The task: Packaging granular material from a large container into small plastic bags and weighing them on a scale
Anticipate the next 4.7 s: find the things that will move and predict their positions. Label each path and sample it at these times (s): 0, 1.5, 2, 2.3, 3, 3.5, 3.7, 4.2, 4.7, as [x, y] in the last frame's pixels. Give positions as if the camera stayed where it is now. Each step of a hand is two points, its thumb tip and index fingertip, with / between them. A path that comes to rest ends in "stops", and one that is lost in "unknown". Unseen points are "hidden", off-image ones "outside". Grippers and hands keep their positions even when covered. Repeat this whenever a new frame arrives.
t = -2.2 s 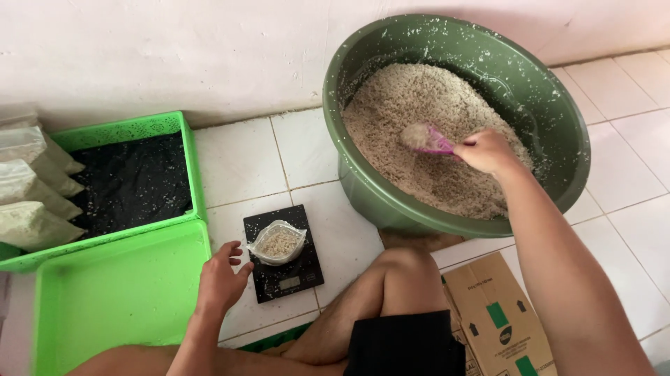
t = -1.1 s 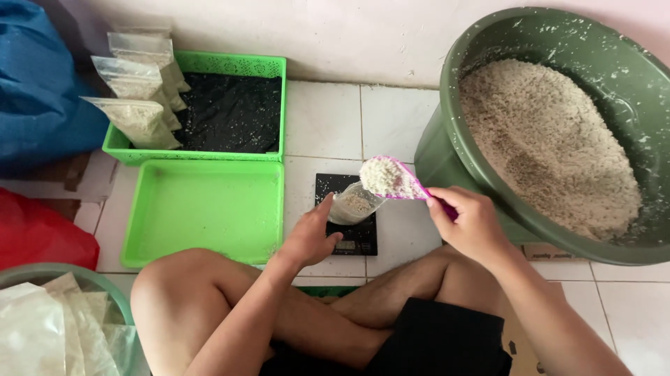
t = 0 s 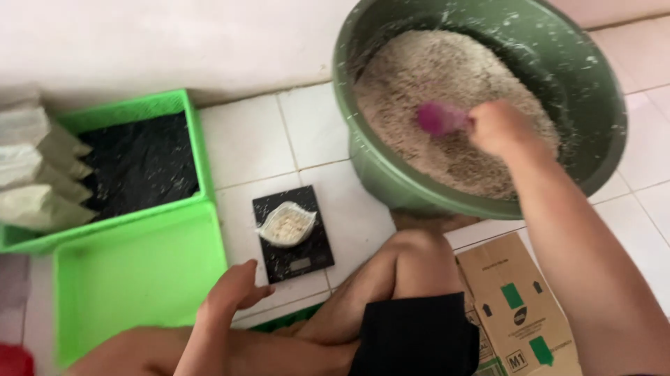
purple plastic scoop: [450, 119] [369, 159] [303, 214] [325, 184] [452, 100] [419, 125] [434, 112] [444, 109] [452, 98]
left hand: [268, 291]/[250, 277] [283, 281]/[252, 231] [287, 279]/[253, 233] [280, 278]/[248, 232] [273, 292]/[257, 278] [272, 292]/[259, 275] [272, 291]/[256, 278] [272, 293]/[257, 278] [272, 287]/[247, 246]
right hand: [478, 132]/[471, 136] [401, 180]/[394, 177] [333, 216]/[325, 210] [363, 189]/[356, 182] [478, 116]/[472, 119] [438, 132]/[435, 133] [456, 120]/[449, 120] [466, 119]/[462, 116] [478, 119]/[477, 114]

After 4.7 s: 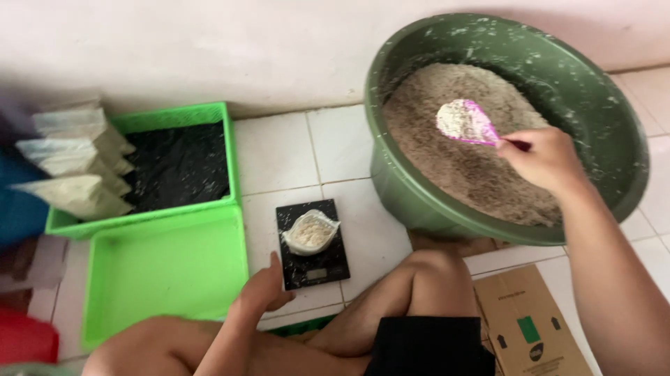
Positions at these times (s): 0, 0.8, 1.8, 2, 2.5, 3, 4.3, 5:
purple plastic scoop: [479, 128] [340, 205] [506, 82] [503, 103] [461, 139] [477, 135] [340, 199] [341, 200]
left hand: [289, 296]/[269, 254] [307, 283]/[278, 242] [279, 307]/[274, 295] [283, 311]/[272, 295] [284, 309]/[274, 294] [282, 308]/[275, 292] [305, 281]/[278, 237] [298, 283]/[271, 239]
right hand: [504, 150]/[503, 145] [366, 217]/[359, 209] [535, 105]/[540, 97] [530, 119]/[528, 114] [482, 149]/[479, 147] [498, 148]/[499, 146] [365, 221]/[365, 211] [373, 205]/[375, 206]

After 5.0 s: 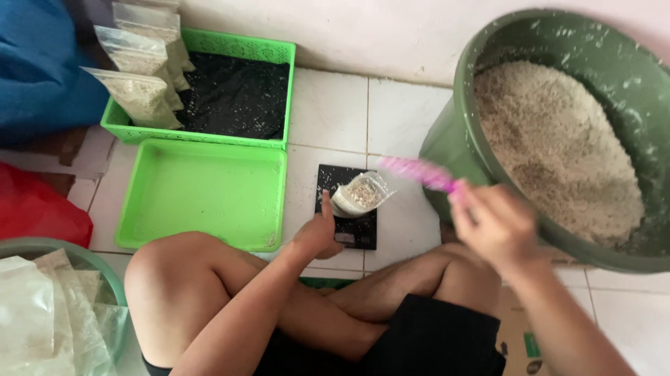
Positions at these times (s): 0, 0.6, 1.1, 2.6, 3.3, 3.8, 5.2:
purple plastic scoop: [427, 174] [564, 150] [550, 169] [431, 174] [441, 165] [552, 165] [531, 182]
left hand: [337, 245]/[322, 196] [318, 263]/[309, 252] [317, 262]/[307, 252] [346, 240]/[327, 195] [336, 236]/[322, 188] [336, 205]/[335, 189] [344, 193]/[349, 192]
right hand: [461, 188]/[463, 189] [594, 176]/[588, 164] [580, 180]/[576, 182] [456, 198]/[458, 188] [470, 179]/[470, 176] [581, 197]/[582, 184] [394, 190]/[393, 193]

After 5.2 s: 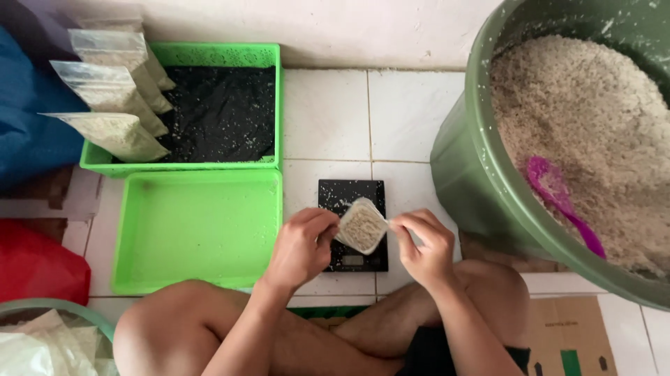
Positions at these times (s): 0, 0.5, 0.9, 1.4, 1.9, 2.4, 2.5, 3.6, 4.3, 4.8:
purple plastic scoop: [558, 197] [558, 197] [558, 197] [558, 197] [558, 197] [573, 187] [580, 174] [583, 147] [580, 155] [625, 145]
left hand: [334, 228]/[340, 228] [334, 229]/[340, 232] [335, 237]/[337, 227] [311, 276]/[300, 270] [308, 273]/[299, 266] [303, 275]/[295, 263] [304, 275]/[295, 263] [308, 275]/[298, 263] [308, 277]/[299, 263] [313, 274]/[304, 244]
right hand: [393, 221]/[391, 226] [396, 220]/[394, 223] [399, 228]/[398, 212] [406, 230]/[410, 215] [617, 179]/[613, 167] [582, 209]/[571, 214] [598, 187]/[590, 193] [598, 164]/[582, 156] [606, 175]/[586, 163] [640, 173]/[636, 156]

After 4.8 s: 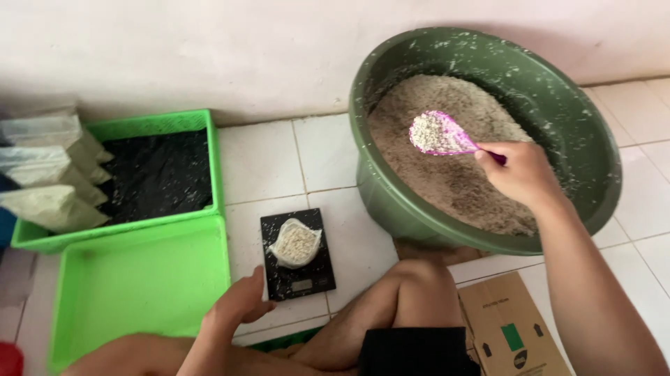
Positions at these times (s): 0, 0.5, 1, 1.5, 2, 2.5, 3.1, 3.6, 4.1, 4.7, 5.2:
purple plastic scoop: [452, 140] [342, 197] [294, 234] [384, 169] [476, 158] [460, 180] [474, 155] [381, 187] [301, 230] [420, 135] [448, 129]
left hand: [270, 306]/[258, 280] [276, 296]/[263, 242] [276, 295]/[262, 243] [254, 296]/[253, 264] [257, 312]/[251, 296] [257, 309]/[252, 282] [263, 308]/[253, 273] [269, 298]/[259, 252] [273, 300]/[262, 254] [255, 307]/[256, 299] [259, 313]/[254, 293]
right hand: [484, 159]/[480, 148] [392, 212]/[384, 195] [343, 234]/[329, 225] [433, 189]/[432, 176] [504, 172]/[501, 173] [482, 188]/[474, 187] [493, 177]/[490, 169] [420, 208]/[415, 192] [347, 229]/[338, 221] [463, 155]/[461, 141] [473, 143]/[470, 145]

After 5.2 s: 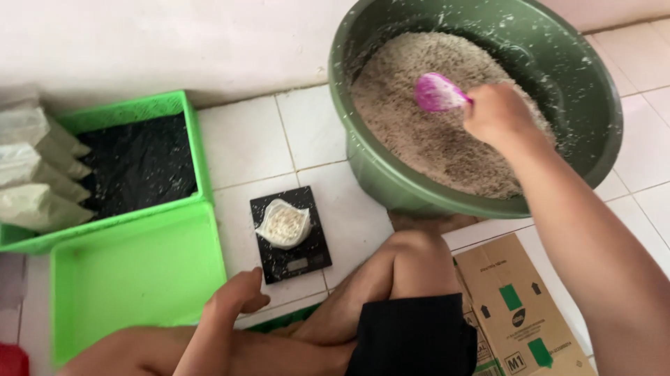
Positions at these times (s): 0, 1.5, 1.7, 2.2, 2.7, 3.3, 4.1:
purple plastic scoop: [448, 95] [422, 96] [383, 121] [306, 203] [312, 197] [312, 188] [413, 81]
left hand: [262, 301]/[255, 281] [267, 297]/[263, 286] [255, 295]/[258, 290] [267, 291]/[253, 255] [272, 286]/[252, 259] [266, 293]/[252, 266] [256, 288]/[257, 276]
right hand: [475, 108]/[471, 111] [449, 125]/[450, 118] [417, 150]/[413, 145] [334, 213]/[327, 204] [339, 213]/[335, 203] [339, 203]/[334, 194] [447, 111]/[444, 101]

